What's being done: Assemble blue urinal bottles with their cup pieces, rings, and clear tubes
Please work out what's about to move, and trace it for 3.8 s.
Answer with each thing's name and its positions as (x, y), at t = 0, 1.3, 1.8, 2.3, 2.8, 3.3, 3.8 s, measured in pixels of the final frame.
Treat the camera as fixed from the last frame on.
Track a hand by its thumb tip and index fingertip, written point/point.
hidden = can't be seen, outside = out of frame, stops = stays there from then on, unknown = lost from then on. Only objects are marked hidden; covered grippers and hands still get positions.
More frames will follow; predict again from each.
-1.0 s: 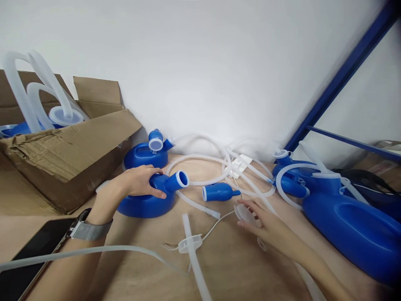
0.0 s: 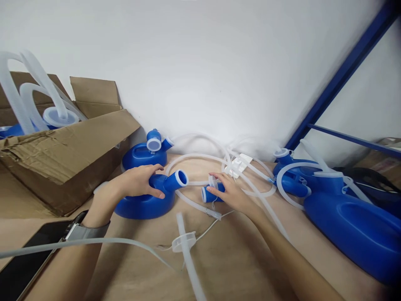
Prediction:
blue urinal bottle: (145, 201) (137, 193) stops
blue cup piece with clip: (214, 194) (216, 206) (213, 193) (216, 179) (207, 189) (215, 196) (212, 197)
clear cap with tab: (213, 183) (216, 181) (209, 169) (203, 166) (188, 177) (185, 185) (187, 181)
left hand: (166, 195)/(164, 170) (212, 196)/(211, 179) (208, 184)/(204, 169) (204, 173)/(201, 162) (202, 174)/(197, 168) (206, 189)/(200, 176) unknown
right hand: (208, 186)/(209, 174) (225, 191)/(221, 164) (227, 191)/(208, 165) (203, 191)/(210, 167) (197, 200)/(204, 173) (209, 216)/(197, 178) (204, 215)/(201, 175)

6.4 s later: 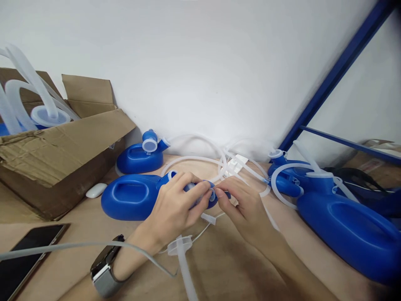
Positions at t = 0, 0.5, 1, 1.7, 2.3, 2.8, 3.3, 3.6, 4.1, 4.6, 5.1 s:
blue urinal bottle: (132, 196) (132, 196) (132, 196) (132, 196) (147, 204) (138, 201) (137, 204) (136, 203) (148, 208) (150, 210) (152, 212)
blue cup piece with clip: (212, 197) (212, 197) (213, 199) (214, 195) (229, 190) (221, 189) (224, 202) stops
clear cap with tab: (202, 197) (195, 196) (197, 200) (199, 198) (219, 187) (212, 187) (209, 196) (209, 196) hidden hidden hidden
clear corrugated tube with lid: (180, 246) (180, 246) (180, 246) (180, 246) (180, 246) (180, 246) (179, 250) (198, 227) (208, 196) (204, 194) (198, 194)
left hand: (203, 193)/(207, 186) (206, 188)/(209, 183) (206, 192)/(208, 185) (211, 207)/(221, 184) (179, 182)/(177, 159) (152, 193)/(154, 175) (154, 193)/(149, 176) (158, 190)/(150, 176) (168, 201)/(164, 184) unknown
right hand: (218, 190)/(215, 198) (214, 192)/(206, 186) (216, 194)/(208, 192) (225, 180)/(217, 179) (225, 179)/(225, 180) (218, 193)/(215, 189) (165, 287)/(171, 216) (205, 240)/(181, 204) (208, 213)/(201, 184) (199, 206)/(199, 184) (192, 204)/(188, 180)

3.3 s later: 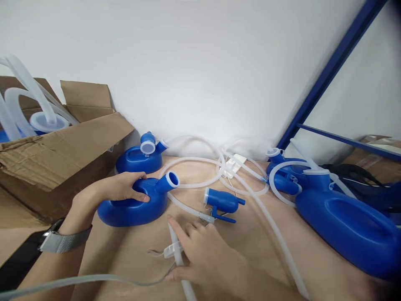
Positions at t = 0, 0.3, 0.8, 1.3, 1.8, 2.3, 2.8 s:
blue urinal bottle: (135, 206) (134, 205) (146, 209) (148, 211) (150, 214) stops
clear corrugated tube with lid: (177, 250) (195, 227) (204, 196) (200, 194) (194, 194) (190, 193) (188, 193)
left hand: (152, 195)/(147, 179) (155, 192)/(148, 178) (165, 202)/(163, 185) unknown
right hand: (164, 288)/(170, 217) (203, 240)/(178, 205) (205, 213)/(198, 184) (197, 206)/(197, 184) (189, 204)/(185, 181) (183, 214)/(182, 181) (181, 216)/(184, 179)

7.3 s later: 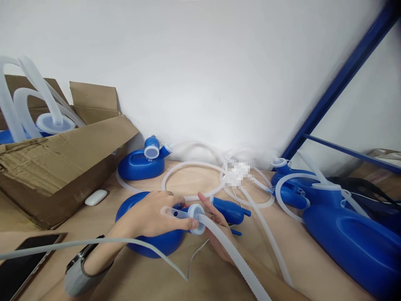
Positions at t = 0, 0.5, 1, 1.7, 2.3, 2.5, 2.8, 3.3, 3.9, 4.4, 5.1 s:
clear corrugated tube with lid: (197, 219) (197, 228) (197, 227) (194, 223) (196, 223) (196, 223) (196, 221) (195, 221) stops
left hand: (198, 219)/(184, 210) (174, 222)/(180, 204) (185, 219)/(176, 204) (183, 212)/(178, 207) (182, 213)/(181, 209) (183, 214)/(183, 215) (183, 213)/(177, 221) (183, 215)/(181, 217) (183, 213)/(181, 217) (181, 218)/(179, 216) (183, 220)/(180, 221)
right hand: (202, 216)/(195, 195) (208, 202)/(194, 200) (175, 220)/(171, 212) (183, 216)/(177, 213) (183, 221)/(186, 229) (184, 222)/(186, 228) (182, 217)/(185, 229) (184, 219)/(183, 220) (180, 219)/(186, 219) (187, 219)/(185, 217) (186, 219)/(183, 214)

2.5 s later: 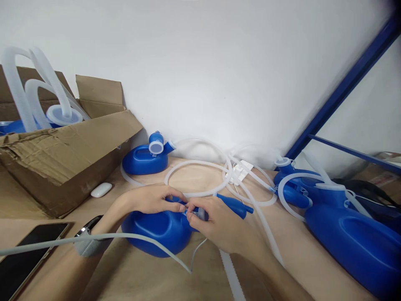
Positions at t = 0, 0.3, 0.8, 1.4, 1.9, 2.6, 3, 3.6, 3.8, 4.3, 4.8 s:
left hand: (189, 207)/(188, 209) (188, 206)/(181, 214) (188, 208)/(186, 211) (188, 207)/(186, 210) (186, 211)/(183, 209) (188, 213)/(184, 214) (188, 211)/(185, 212) (188, 211)/(185, 211) (189, 212)/(185, 210) (190, 208)/(186, 207) (193, 206)/(185, 205)
right hand: (190, 215)/(191, 221) (188, 210)/(191, 222) (189, 212)/(188, 213) (186, 212)/(191, 212) (192, 213)/(190, 211) (191, 213)/(188, 208) (193, 211)/(189, 209) (193, 211)/(188, 209) (193, 211)/(188, 209) (189, 211)/(188, 208) (192, 208)/(193, 212)

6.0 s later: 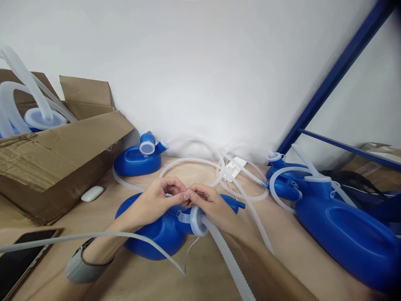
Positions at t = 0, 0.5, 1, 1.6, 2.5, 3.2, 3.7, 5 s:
blue urinal bottle: (154, 229) (154, 229) (155, 227) (158, 224) (176, 223) stops
blue cup piece with clip: (230, 204) (230, 204) (230, 204) (230, 204) (230, 204) (224, 196) (222, 169) (220, 179)
clear cap with tab: (207, 194) (207, 194) (207, 194) (207, 194) hidden (211, 193) (247, 161) (249, 175)
clear corrugated tube with lid: (199, 222) (199, 222) (199, 222) (199, 229) (224, 220) (221, 220) (221, 227) (222, 228)
left hand: (195, 194)/(186, 198) (189, 195)/(182, 202) (175, 198)/(169, 203) (161, 214)/(165, 199) (187, 195)/(184, 178) (177, 185)/(180, 180) (181, 185)/(182, 185) (170, 183)/(167, 186)
right hand: (186, 191)/(183, 202) (189, 189)/(187, 208) (193, 190)/(194, 201) (209, 222)/(209, 223) (204, 187)/(196, 181) (230, 210)/(217, 185) (231, 160)/(226, 154) (227, 183)/(229, 168)

